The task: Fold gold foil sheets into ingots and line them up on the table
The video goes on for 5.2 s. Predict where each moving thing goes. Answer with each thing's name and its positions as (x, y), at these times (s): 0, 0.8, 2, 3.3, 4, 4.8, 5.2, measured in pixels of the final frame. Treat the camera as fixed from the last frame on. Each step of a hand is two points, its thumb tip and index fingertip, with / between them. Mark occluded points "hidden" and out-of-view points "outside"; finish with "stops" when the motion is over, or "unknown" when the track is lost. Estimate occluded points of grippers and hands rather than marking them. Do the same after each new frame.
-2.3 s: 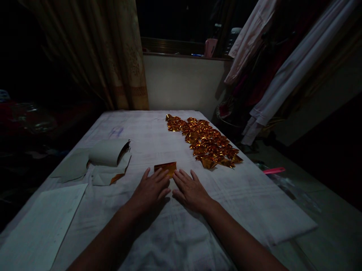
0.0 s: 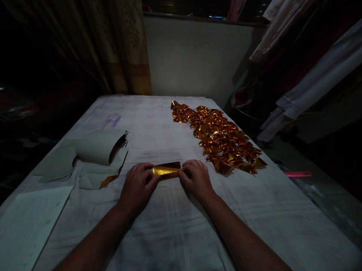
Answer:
gold foil sheet: (167, 170) (167, 171) (168, 170) (167, 169) (168, 170) (169, 173) (167, 178)
left hand: (157, 174)/(153, 182) (157, 175)/(154, 181) (160, 180)/(170, 176) (160, 192)/(167, 180) (153, 175)/(150, 170) (156, 169)/(153, 172) (157, 168)/(151, 158)
right hand: (181, 172)/(182, 175) (182, 172)/(182, 175) (173, 172)/(176, 170) (167, 193)/(168, 174) (183, 176)/(180, 165) (184, 171)/(181, 169) (180, 175)/(176, 164)

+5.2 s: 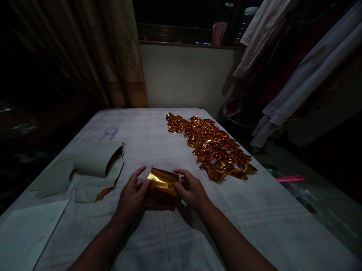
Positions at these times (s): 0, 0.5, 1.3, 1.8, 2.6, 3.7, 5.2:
left hand: (152, 179)/(146, 168) (162, 172)/(169, 159) (155, 208)/(160, 200) (146, 206)/(156, 204) (151, 196)/(148, 199) (154, 203)/(161, 200) (147, 196)/(146, 196)
right hand: (174, 185)/(171, 174) (177, 182)/(169, 173) (167, 199)/(165, 200) (175, 194)/(169, 191) (172, 186)/(171, 188) (164, 187)/(172, 185) (171, 186)/(170, 178)

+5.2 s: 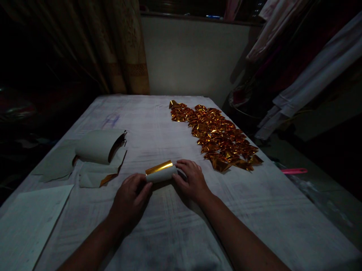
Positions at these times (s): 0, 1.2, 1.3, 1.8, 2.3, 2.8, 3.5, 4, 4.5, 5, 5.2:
gold foil sheet: (160, 172) (165, 179) (163, 180) (163, 179) (162, 177) (160, 176) (160, 175) (160, 176) (160, 176) (162, 174) (165, 164)
left hand: (151, 183)/(149, 183) (161, 199)/(161, 180) (161, 198)/(161, 181) (157, 195)/(161, 184) (153, 184)/(154, 178) (167, 204)/(173, 186) (167, 203)/(171, 186) (168, 203)/(171, 186) (166, 205)/(170, 188) (155, 206)/(161, 187) (163, 190)/(166, 177)
right hand: (174, 174)/(173, 166) (181, 188)/(171, 175) (178, 186)/(170, 177) (173, 189)/(168, 186) (171, 177)/(171, 178) (172, 175)/(172, 177) (174, 172)/(173, 171) (173, 176)/(172, 175) (173, 176)/(172, 176) (176, 174)/(173, 173) (179, 163)/(176, 162)

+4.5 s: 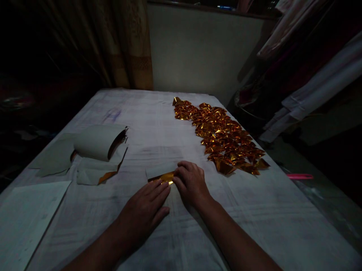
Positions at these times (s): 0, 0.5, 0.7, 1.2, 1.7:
gold foil sheet: (162, 175) (163, 174) (167, 163) (166, 166) (167, 166)
left hand: (167, 207)/(172, 189) (155, 207)/(162, 188) (164, 191)/(168, 177) (164, 188)/(167, 178) (172, 191)/(175, 171)
right hand: (175, 177)/(174, 176) (178, 174)/(174, 173) (181, 163)/(179, 162) (172, 181)/(174, 163) (171, 182)/(174, 163)

